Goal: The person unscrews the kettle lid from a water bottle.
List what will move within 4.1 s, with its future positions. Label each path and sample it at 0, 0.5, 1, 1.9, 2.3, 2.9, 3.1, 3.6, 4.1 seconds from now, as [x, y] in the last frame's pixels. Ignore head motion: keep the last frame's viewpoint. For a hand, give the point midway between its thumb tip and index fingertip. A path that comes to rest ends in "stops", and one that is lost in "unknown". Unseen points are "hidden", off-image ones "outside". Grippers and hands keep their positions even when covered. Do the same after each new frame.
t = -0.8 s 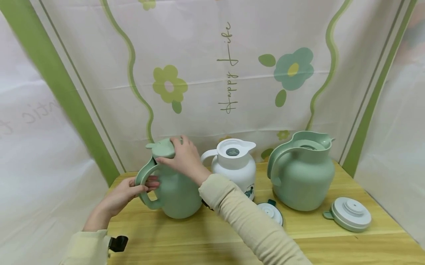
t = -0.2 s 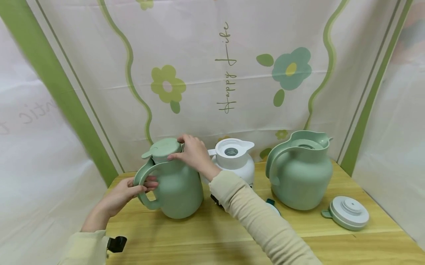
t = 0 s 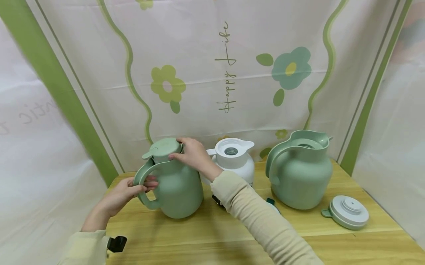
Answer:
green and white kettle lid: [165, 149] [164, 148] [166, 149] [163, 150] [163, 150] [163, 150] [163, 150] [164, 141] [170, 138]
right hand: [171, 148] [165, 151] [168, 149] [162, 151] [166, 149] [163, 149] [163, 148] [166, 137] [174, 135]

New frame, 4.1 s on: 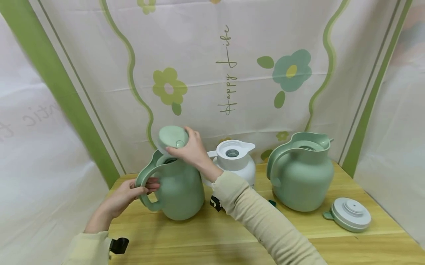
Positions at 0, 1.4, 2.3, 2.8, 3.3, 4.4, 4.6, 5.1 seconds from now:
green and white kettle lid: [172, 140] [185, 159] [200, 182] [201, 199] [207, 205] [207, 220] [208, 221] [210, 222]
right hand: [175, 137] [187, 155] [203, 180] [204, 195] [210, 202] [211, 220] [211, 222] [214, 224]

